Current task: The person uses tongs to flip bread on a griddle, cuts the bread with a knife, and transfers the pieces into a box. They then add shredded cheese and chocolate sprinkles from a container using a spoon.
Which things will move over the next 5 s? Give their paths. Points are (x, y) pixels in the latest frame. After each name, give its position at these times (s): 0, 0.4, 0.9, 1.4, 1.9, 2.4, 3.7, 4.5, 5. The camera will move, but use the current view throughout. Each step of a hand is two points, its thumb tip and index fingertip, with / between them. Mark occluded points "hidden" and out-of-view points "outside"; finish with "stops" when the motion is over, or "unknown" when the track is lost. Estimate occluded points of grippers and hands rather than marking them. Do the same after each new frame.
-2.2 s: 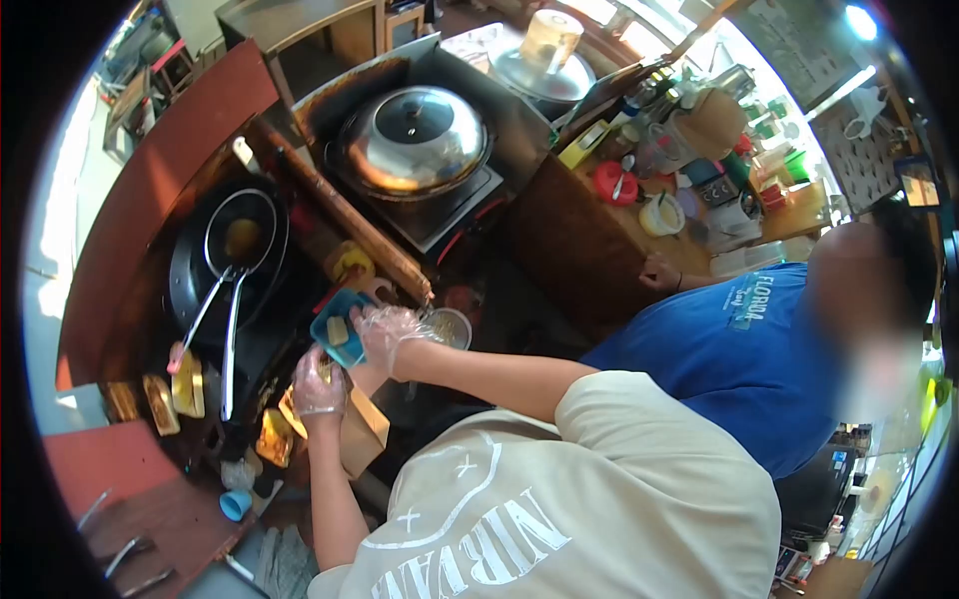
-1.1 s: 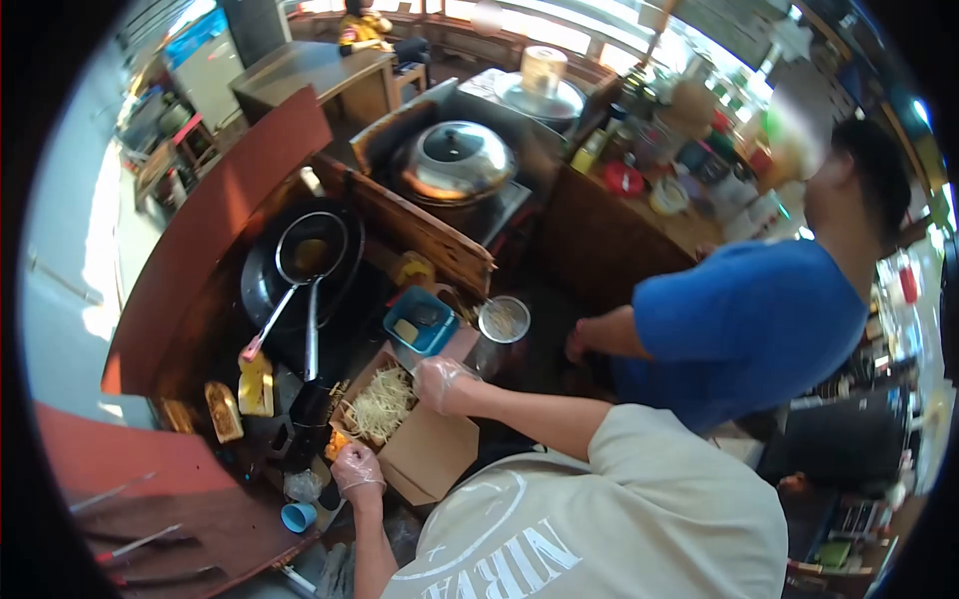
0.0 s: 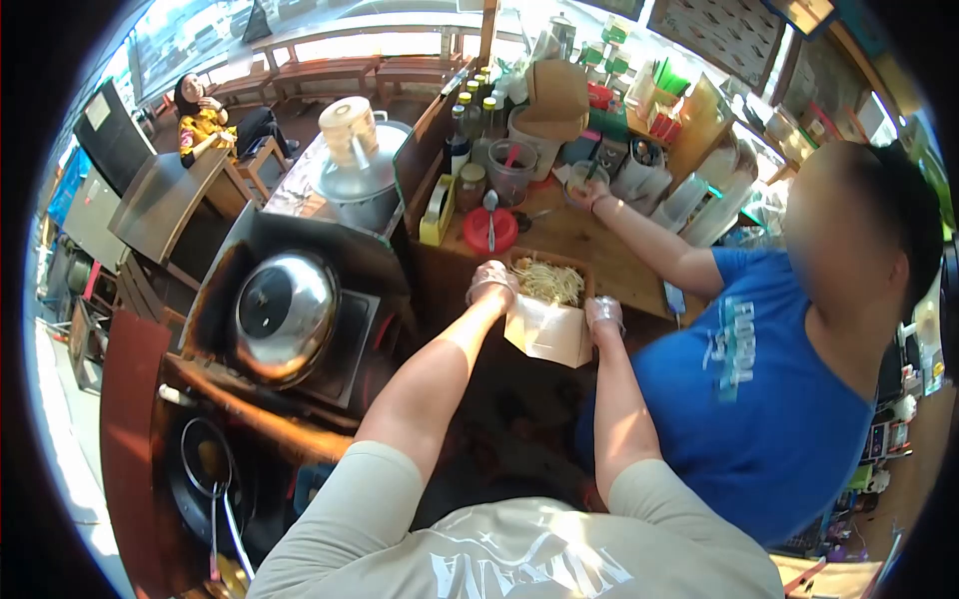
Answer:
cardboard box of cheese-topped toast: (548, 304) (568, 262) hidden hidden hidden hidden hidden hidden (534, 245)
left hand: (507, 279)/(501, 277) (522, 262)/(512, 247) unknown
right hand: (588, 304)/(589, 309) (603, 280)/(596, 284) (524, 284)/(508, 301) (462, 408)/(457, 425) (438, 484)/(445, 484) (428, 493)/(437, 491) (475, 533)/(479, 525) (454, 546)/(455, 540) (470, 544)/(474, 539)

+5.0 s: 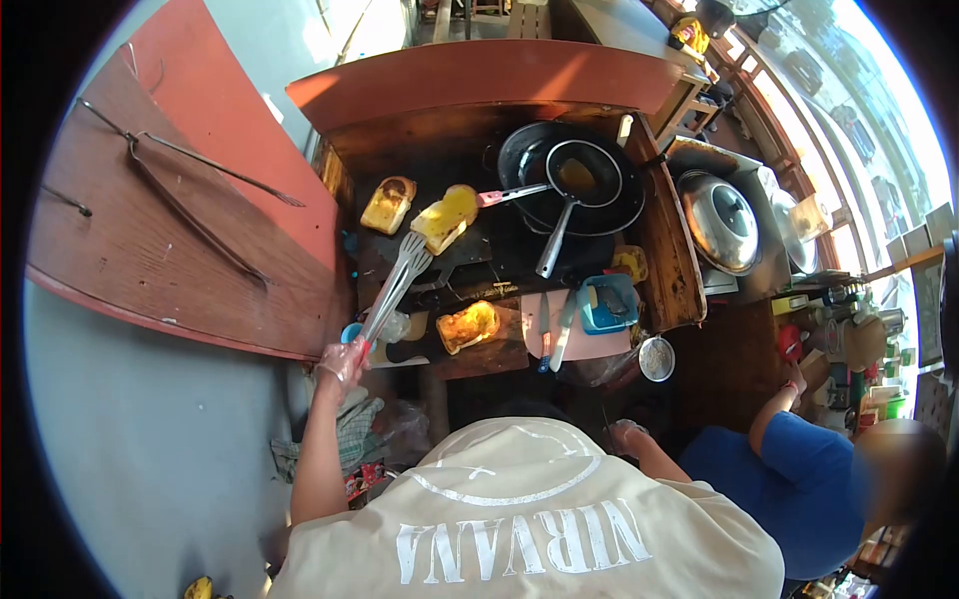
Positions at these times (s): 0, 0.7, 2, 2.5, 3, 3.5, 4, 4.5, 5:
red-handled metal tongs: (390, 297) (404, 219) (439, 304) (450, 310) (429, 276) (406, 268) (239, 241) (194, 268) (194, 268)
thick yellow buttered toast: (445, 219) (432, 192) (432, 203) stops
left hand: (361, 335)/(367, 353) (378, 256)/(373, 239) (482, 392)/(476, 378) (471, 389)/(467, 372) (426, 358)/(417, 341) (277, 271)/(277, 241) (131, 216)/(141, 194) (190, 248)/(206, 202) (563, 347)/(558, 340)
right hand: (607, 443)/(610, 444) (618, 450)/(618, 450) (778, 250)/(775, 254) (786, 214)/(786, 213) (755, 219)/(780, 191) (753, 302)/(749, 305) (722, 306)/(721, 301) (600, 332)/(598, 328) (555, 377)/(553, 379)

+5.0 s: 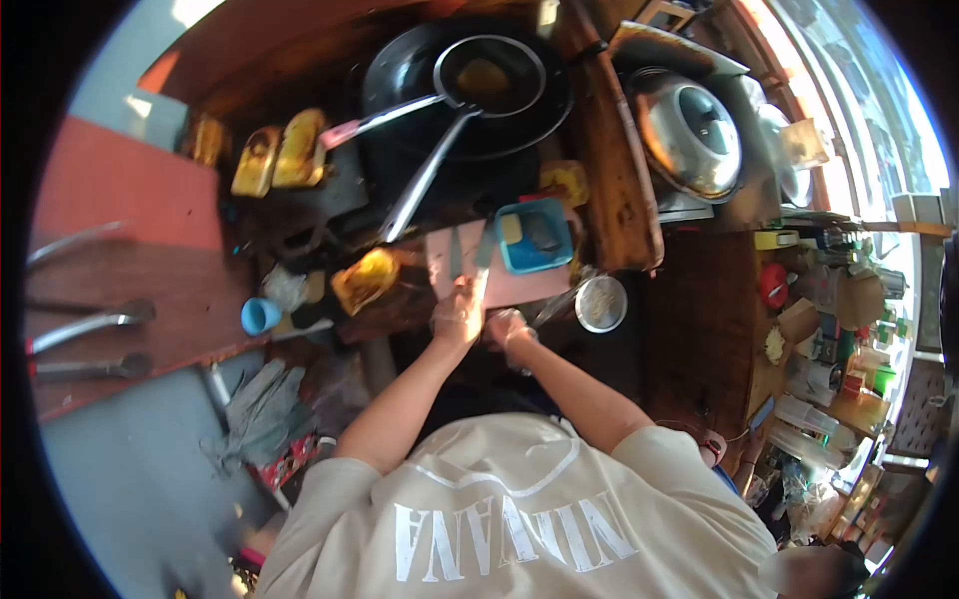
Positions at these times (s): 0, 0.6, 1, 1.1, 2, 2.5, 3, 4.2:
white-handled knife: (482, 267) (477, 268) (396, 339) (360, 346) (345, 332) (335, 330) (336, 331) (343, 333)
left hand: (475, 298)/(470, 288) (486, 318)/(468, 284) (408, 382)/(396, 359) (382, 384)/(368, 366) (358, 362)/(346, 350) (347, 357)/(336, 340) (346, 354)/(334, 340) (355, 363)/(344, 353)
right hand: (482, 323)/(481, 324) (493, 317)/(487, 315) (482, 327)/(484, 322) (461, 310)/(460, 306) (390, 291)/(402, 285) (399, 303)/(407, 299) (403, 297)/(412, 298) (459, 290)/(475, 283)

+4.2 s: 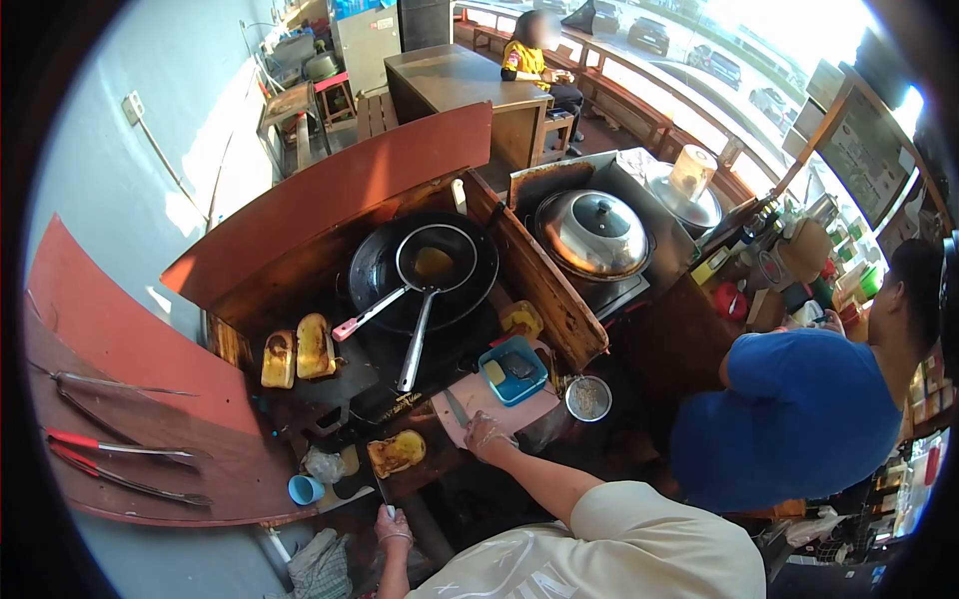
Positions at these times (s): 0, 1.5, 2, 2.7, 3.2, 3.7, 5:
white-handled knife: (384, 493) (382, 465) (387, 468) (395, 462) (395, 458) (409, 453) (380, 489)
left hand: (400, 512)/(389, 506) (402, 506)/(379, 477) (411, 507)/(384, 476) (413, 496)/(393, 467) (414, 492)/(391, 461) (434, 493)/(406, 464) (403, 520)/(374, 491)
right hand: (470, 431)/(481, 422) (424, 437)/(430, 436) (423, 438)/(429, 438) (423, 436)/(425, 436) (429, 437)/(432, 436) (424, 436)/(429, 436) (422, 447)/(433, 449)

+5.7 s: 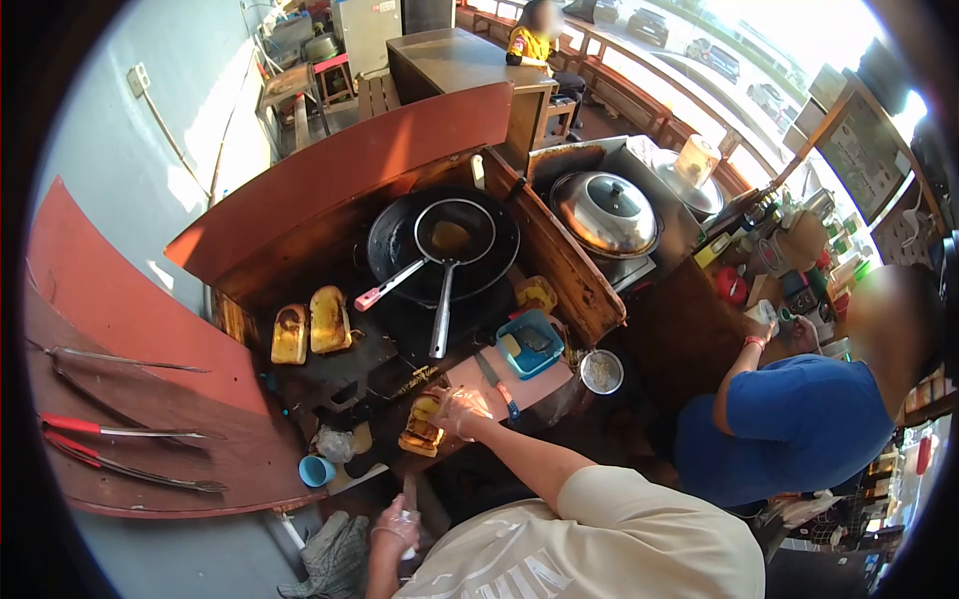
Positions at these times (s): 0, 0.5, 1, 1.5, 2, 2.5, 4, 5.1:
white-handled knife: (409, 502) (408, 428) (415, 425) (414, 432) (414, 432) (422, 426) (415, 465) (492, 374)
left hand: (416, 520)/(404, 496) (403, 460)/(402, 434) (411, 459)/(409, 429) (408, 467)/(409, 439) (408, 464)/(409, 438) (418, 459)/(419, 433) (407, 505)/(410, 479) (492, 401)/(486, 378)
right hand: (433, 415)/(437, 396) (430, 447)/(448, 394) (422, 451)/(441, 397) unknown

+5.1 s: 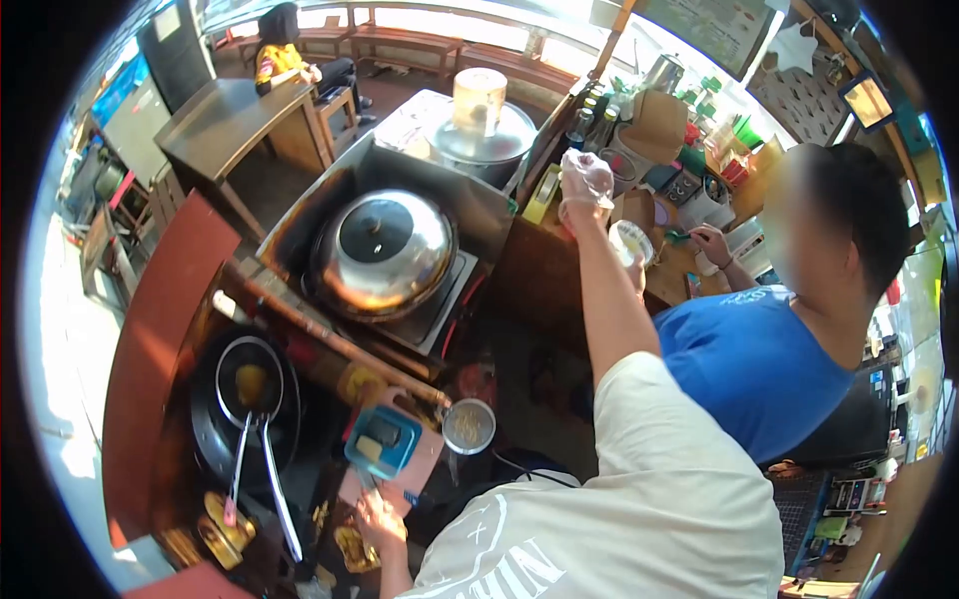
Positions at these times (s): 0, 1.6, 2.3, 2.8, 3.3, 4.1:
empty brown cardboard box: hidden hidden (661, 36) (300, 503) (435, 588) (498, 503)
left hand: (386, 508)/(366, 495) (658, 252)/(622, 244) (607, 287)/(569, 289) (345, 553)/(313, 516) outside/(394, 591) (352, 592)/(331, 582)
right hand: (571, 156)/(566, 168) (674, 109)/(675, 106) (679, 23)/(688, 25) (399, 437)/(401, 429) (445, 560)/(407, 542) (501, 461)/(504, 460)

